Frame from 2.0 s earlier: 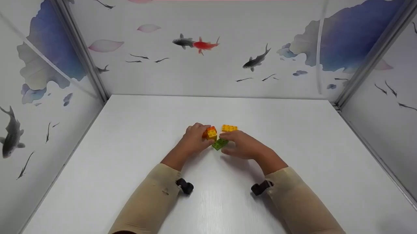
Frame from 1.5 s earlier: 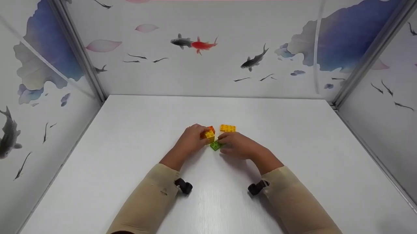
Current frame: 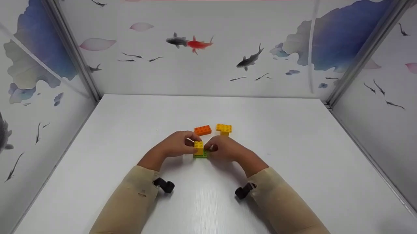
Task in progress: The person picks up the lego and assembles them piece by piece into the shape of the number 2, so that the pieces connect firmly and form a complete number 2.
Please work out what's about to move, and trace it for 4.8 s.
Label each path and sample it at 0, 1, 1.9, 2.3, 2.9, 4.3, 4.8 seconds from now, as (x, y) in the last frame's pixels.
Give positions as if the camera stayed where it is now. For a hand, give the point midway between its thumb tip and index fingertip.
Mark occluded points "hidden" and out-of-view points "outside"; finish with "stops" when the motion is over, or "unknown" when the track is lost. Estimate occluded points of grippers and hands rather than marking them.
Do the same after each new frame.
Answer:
right hand: (209, 152) (209, 153) (208, 150) (207, 134) (206, 133) (211, 130) (209, 136)

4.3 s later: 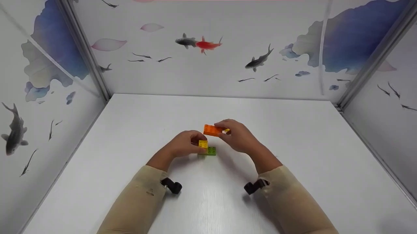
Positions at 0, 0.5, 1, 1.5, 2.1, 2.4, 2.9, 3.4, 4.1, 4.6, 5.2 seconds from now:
orange lego brick: (213, 131) (210, 136) (208, 139) stops
right hand: (219, 131) (216, 136) (215, 140) (214, 141) (213, 142) (213, 143) (213, 143) (213, 143) (235, 125) (239, 128) (239, 130)

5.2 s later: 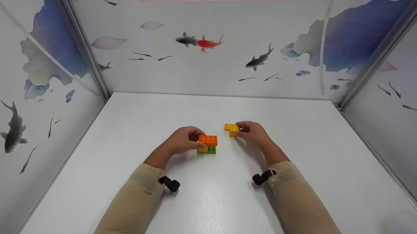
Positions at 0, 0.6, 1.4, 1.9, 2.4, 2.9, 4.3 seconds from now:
yellow square lego brick: (234, 131) (229, 126) (215, 131) (213, 134) stops
right hand: (239, 129) (233, 125) (220, 130) (218, 132) (218, 133) (217, 134) (235, 124)

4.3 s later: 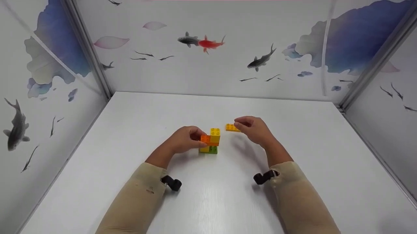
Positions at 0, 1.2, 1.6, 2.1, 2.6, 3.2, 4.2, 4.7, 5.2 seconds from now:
flat yellow lego plate: (233, 128) (232, 128) (232, 125) (231, 119) (218, 123) (210, 128) stops
right hand: (237, 124) (239, 129) (240, 126) (239, 122) (226, 125) (219, 131) stops

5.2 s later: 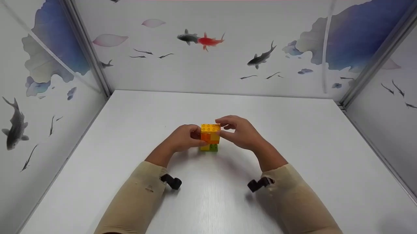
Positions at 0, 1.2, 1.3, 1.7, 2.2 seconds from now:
yellow square lego brick: (205, 148) (206, 146) (207, 146) (208, 144) (210, 140)
orange lego brick: (209, 140) (210, 139) (211, 139) (213, 137) (214, 132)
yellow square lego brick: (215, 136) (216, 135) (217, 134) (218, 131) (219, 125)
flat yellow lego plate: (210, 128) (212, 126) (212, 126) (214, 123) (215, 117)

